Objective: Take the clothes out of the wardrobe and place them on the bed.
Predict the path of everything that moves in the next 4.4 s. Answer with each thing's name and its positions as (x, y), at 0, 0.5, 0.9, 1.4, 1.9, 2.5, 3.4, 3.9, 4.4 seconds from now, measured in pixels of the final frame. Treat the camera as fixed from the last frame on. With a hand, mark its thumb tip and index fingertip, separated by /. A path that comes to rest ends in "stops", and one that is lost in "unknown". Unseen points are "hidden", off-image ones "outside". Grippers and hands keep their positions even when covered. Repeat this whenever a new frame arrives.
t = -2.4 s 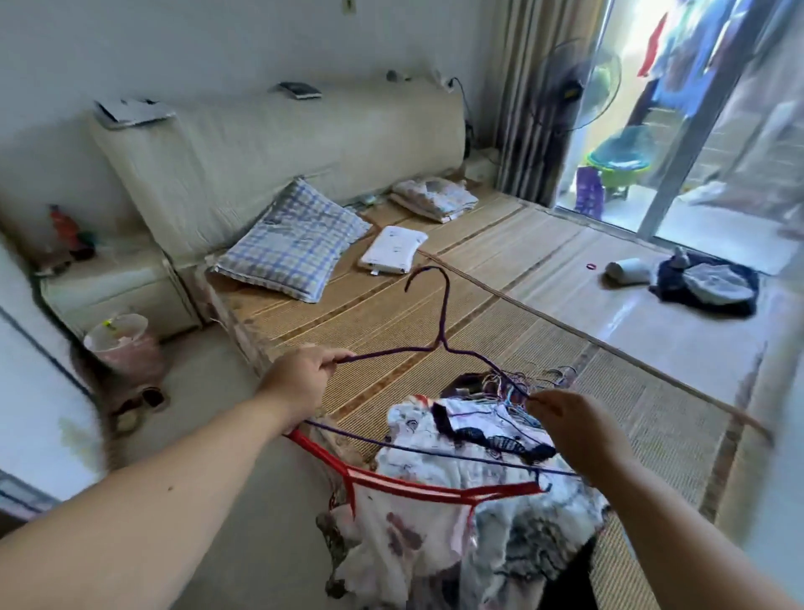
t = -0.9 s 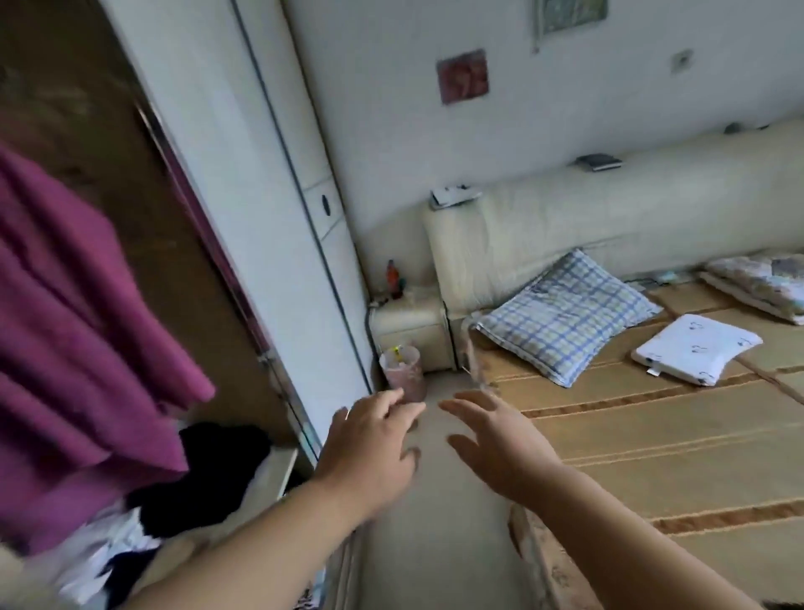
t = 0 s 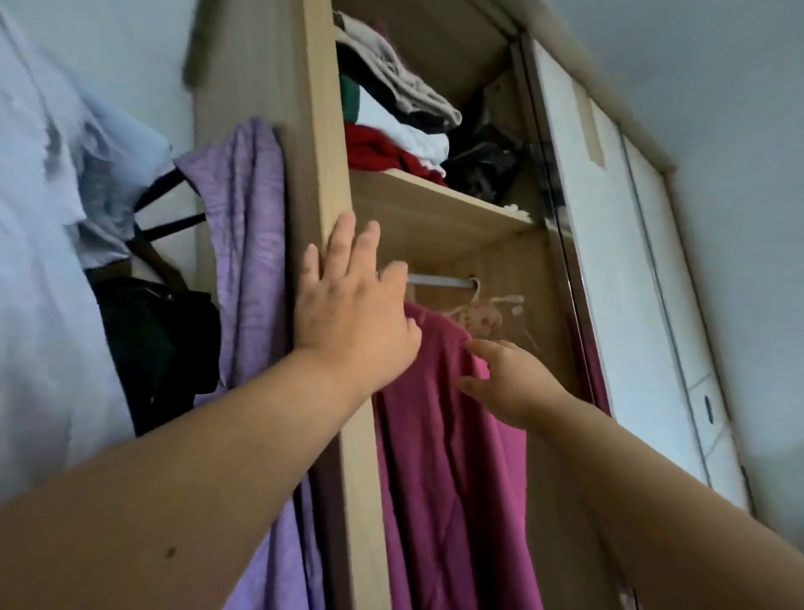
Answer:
magenta shirt on hanger: (452, 478) (414, 435) (392, 401) (415, 397) (554, 488) outside outside outside outside
left hand: (416, 313)/(402, 260) (342, 272)/(318, 200) (340, 266)/(323, 180) (339, 264)/(318, 181) (442, 343)/(421, 285) (753, 519)/(760, 532) outside outside outside
right hand: (458, 381)/(461, 349) (428, 325)/(428, 322) (414, 318)/(414, 325) (447, 288)/(442, 293) (592, 354)/(585, 352) outside outside outside outside

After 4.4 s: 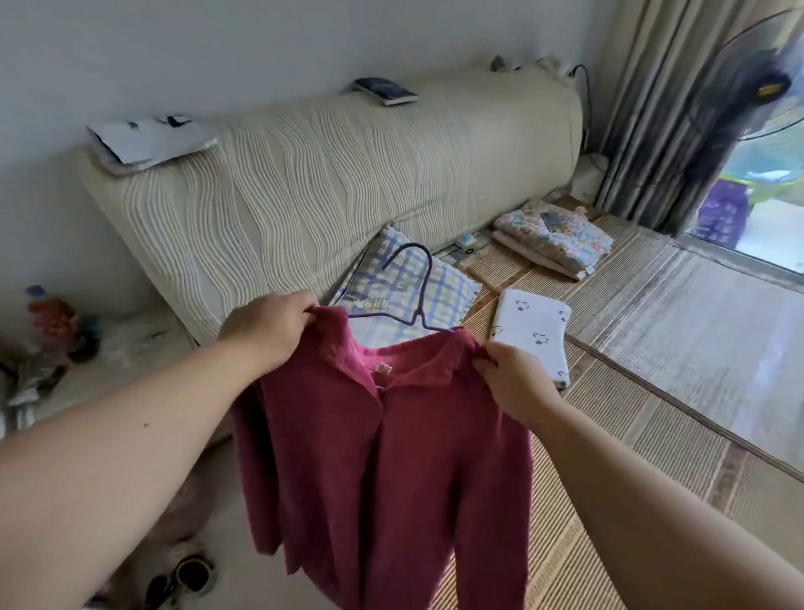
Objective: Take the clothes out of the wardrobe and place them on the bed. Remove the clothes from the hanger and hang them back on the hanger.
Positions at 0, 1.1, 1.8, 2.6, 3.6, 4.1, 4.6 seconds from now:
magenta shirt on hanger: (383, 465) (390, 421) (466, 516) stops
left hand: (314, 312)/(313, 312) (344, 292)/(353, 281) (547, 444)/(586, 427) outside outside outside outside
right hand: (475, 362)/(476, 369) (425, 315)/(425, 303) (570, 514)/(608, 492) outside outside outside unknown

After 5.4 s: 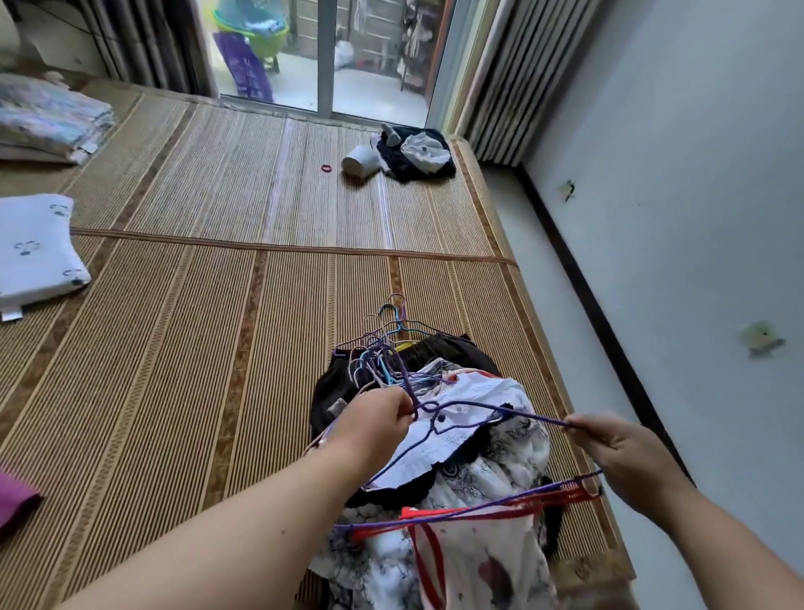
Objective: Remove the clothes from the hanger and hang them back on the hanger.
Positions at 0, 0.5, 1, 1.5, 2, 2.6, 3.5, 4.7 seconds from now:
white camisole with red trim on hanger: (484, 566) (464, 555) outside outside outside (14, 468) (2, 508) (2, 508)
patterned blouse with black collar on hanger: (484, 472) (484, 472) (484, 472) (484, 472) (484, 472) (484, 472) (484, 472) (440, 525)
left hand: (409, 407)/(410, 410) (371, 386)/(389, 354) outside outside outside outside (212, 534)/(234, 470) (324, 463)/(335, 453)
right hand: (567, 433)/(553, 424) (509, 409)/(498, 396) (292, 375)/(254, 370) outside (71, 338)/(84, 344) (125, 342)/(152, 322) (316, 490)/(333, 448) (472, 416)/(464, 410)

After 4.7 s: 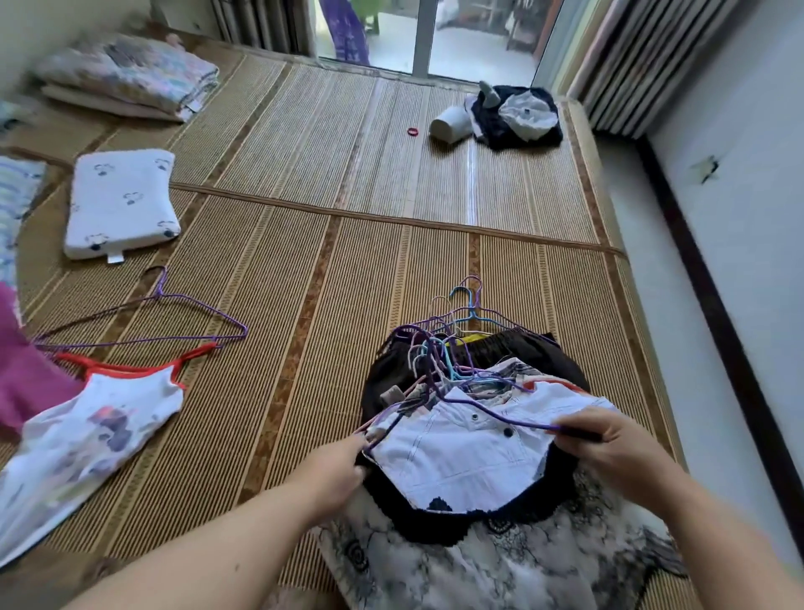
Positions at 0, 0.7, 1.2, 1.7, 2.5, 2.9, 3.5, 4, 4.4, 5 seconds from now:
patterned blouse with black collar on hanger: (490, 560) outside (226, 505) (282, 463) (244, 423) stops
white button-up shirt on hanger: (465, 459) (465, 459) (465, 459) (465, 459) (465, 459) (488, 470) (514, 518) hidden hidden outside
left hand: (363, 463)/(377, 453) outside (74, 333)/(88, 333) (191, 311)/(193, 289) (413, 451)/(426, 415) (423, 430)/(427, 407) (459, 405)/(462, 405) outside unknown
right hand: (551, 446)/(542, 437) (145, 484)/(115, 506) (265, 337)/(261, 340) (322, 318)/(334, 295) (513, 416)/(529, 389) (514, 416)/(523, 374) (631, 380)/(618, 381) unknown

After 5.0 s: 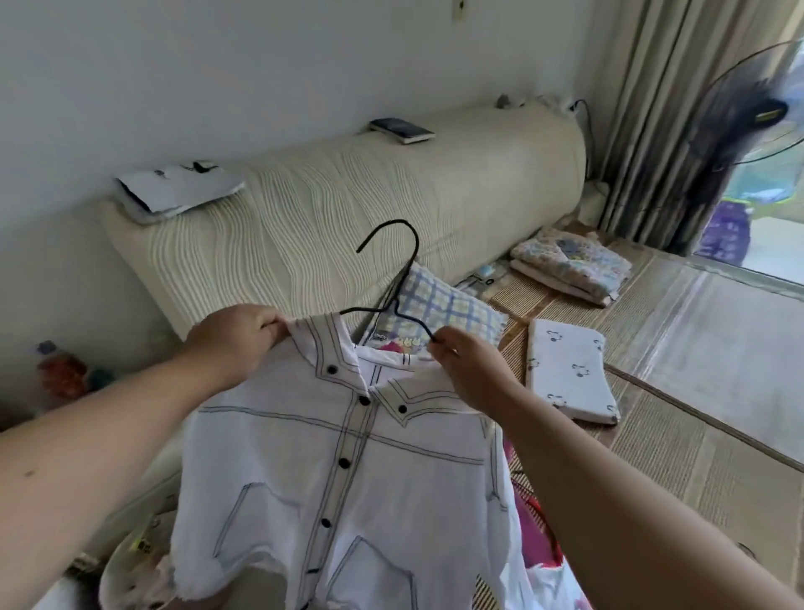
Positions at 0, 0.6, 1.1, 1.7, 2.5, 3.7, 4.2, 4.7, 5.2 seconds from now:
white button-up shirt on hanger: (345, 478) (406, 429) (403, 455) stops
left hand: (292, 318)/(291, 334) (386, 338)/(386, 345) (425, 387)/(425, 363) (561, 544)/(575, 486) outside outside unknown
right hand: (429, 343)/(430, 355) (456, 357)/(454, 364) (454, 396)/(462, 369) (631, 585)/(647, 522) unknown

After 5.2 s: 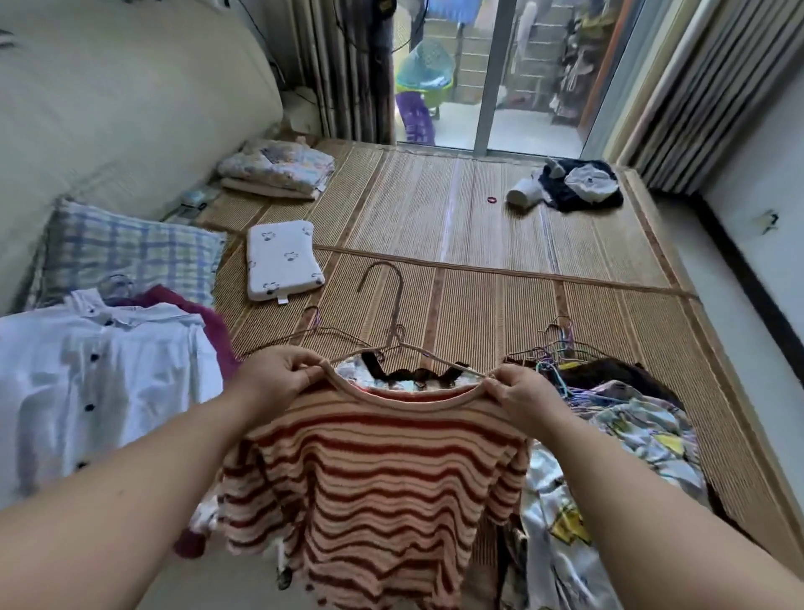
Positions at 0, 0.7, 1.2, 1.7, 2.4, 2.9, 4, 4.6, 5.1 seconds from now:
red striped top on hanger: (383, 484) (421, 431) (409, 416) stops
shorts with yellow cartoon print on hanger: (603, 491) (603, 491) (603, 491) (568, 544) (579, 537) (678, 505) outside outside outside
left hand: (324, 371)/(332, 372) (378, 343)/(377, 341) (489, 411)/(488, 393) (544, 435)/(537, 425) (638, 384)/(632, 394) outside outside outside outside
right hand: (481, 375)/(480, 391) (466, 357)/(460, 360) (554, 394)/(554, 378) (617, 410)/(594, 391) outside outside unknown

